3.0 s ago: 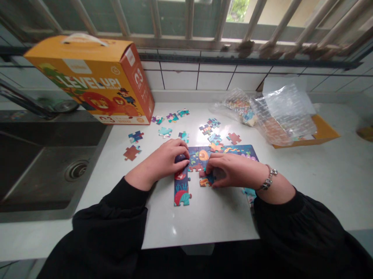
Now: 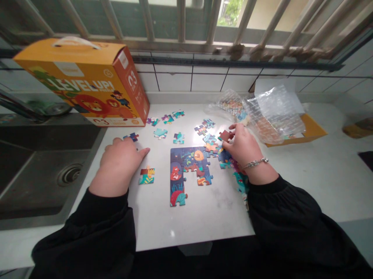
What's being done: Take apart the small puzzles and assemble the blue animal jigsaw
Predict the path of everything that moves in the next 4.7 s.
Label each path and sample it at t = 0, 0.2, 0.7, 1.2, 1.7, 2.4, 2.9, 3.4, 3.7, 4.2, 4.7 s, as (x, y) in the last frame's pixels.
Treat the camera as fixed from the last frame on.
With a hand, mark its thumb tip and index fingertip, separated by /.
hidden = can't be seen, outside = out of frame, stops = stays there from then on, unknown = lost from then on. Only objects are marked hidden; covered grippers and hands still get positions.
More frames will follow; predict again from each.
plain reddish-brown puzzle piece: (225, 136) (225, 135) (204, 146) (189, 179) stops
reddish-brown puzzle piece with teal edge: hidden hidden hidden hidden hidden hidden hidden (144, 150) (164, 148) (187, 174) (190, 182)
left hand: (147, 148)/(133, 146) (148, 149)/(140, 147) (147, 148)/(140, 145) (147, 149)/(141, 147) (147, 149)/(141, 148) (148, 154)/(139, 155) (151, 156)/(150, 145) (145, 157)/(140, 153) (165, 155)/(151, 152) (184, 177)/(179, 171) (179, 169)/(180, 167)
right hand: (227, 142)/(229, 130) (226, 139)/(224, 134) (208, 148)/(207, 142) (196, 179)/(194, 174) (194, 193)/(192, 179) (197, 185)/(194, 180) (195, 185)/(193, 181) (192, 177)/(193, 173) (196, 163)/(196, 163) (195, 172)/(189, 163) (193, 188)/(186, 179)

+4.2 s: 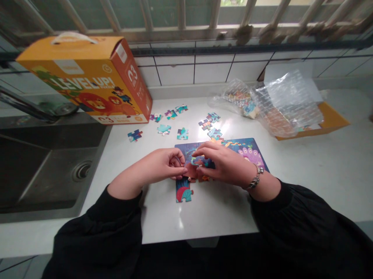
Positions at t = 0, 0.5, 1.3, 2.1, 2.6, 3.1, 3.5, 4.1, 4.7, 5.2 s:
reddish-brown puzzle piece with teal edge: (191, 170) (194, 178) (200, 187) (202, 177) (204, 175) (202, 186) (200, 191) stops
left hand: (188, 173)/(183, 167) (183, 165)/(185, 163) (183, 166)/(184, 162) (183, 167)/(184, 163) (184, 167)/(184, 163) (183, 167)/(184, 163) (184, 167)/(184, 163) (182, 178)/(185, 164) (180, 181)/(185, 164) (174, 153)/(172, 153)
right hand: (199, 168)/(193, 159) (197, 184)/(191, 175) (203, 191)/(196, 183) (205, 168)/(207, 168) (207, 183)/(200, 173) (200, 178)/(204, 178) (205, 183)/(205, 183) (200, 184)/(199, 184) (205, 182)/(204, 182) (202, 189)/(200, 191)

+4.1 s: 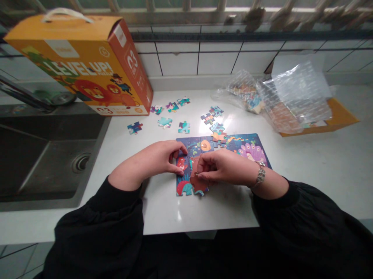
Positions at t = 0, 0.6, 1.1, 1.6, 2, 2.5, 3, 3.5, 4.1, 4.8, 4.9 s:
puzzle piece with yellow and teal leaves: hidden hidden (152, 167) (152, 167) (154, 164) (192, 184) (214, 183) (211, 179) (216, 182) stops
left hand: (182, 172)/(185, 158) (181, 175)/(186, 157) (175, 146)/(172, 147) (162, 149)/(154, 143) (151, 172)/(149, 159) (196, 173)/(202, 175) (210, 172)/(211, 171) (210, 188)/(209, 179) (211, 188)/(213, 179) (210, 197)/(204, 180) (211, 197)/(205, 179)
right hand: (201, 179)/(200, 178) (205, 177)/(205, 176) (203, 183)/(200, 186) (202, 177)/(202, 178) (206, 146)/(213, 152) (205, 146)/(210, 151) stops

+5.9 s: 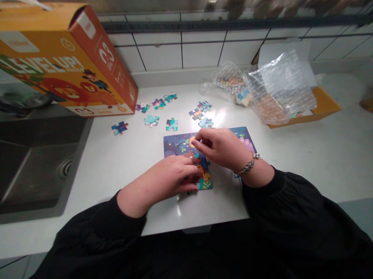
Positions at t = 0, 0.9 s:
left hand: (198, 188)/(198, 182) (184, 165)/(185, 158)
right hand: (194, 143)/(198, 147) (203, 172)/(202, 164)

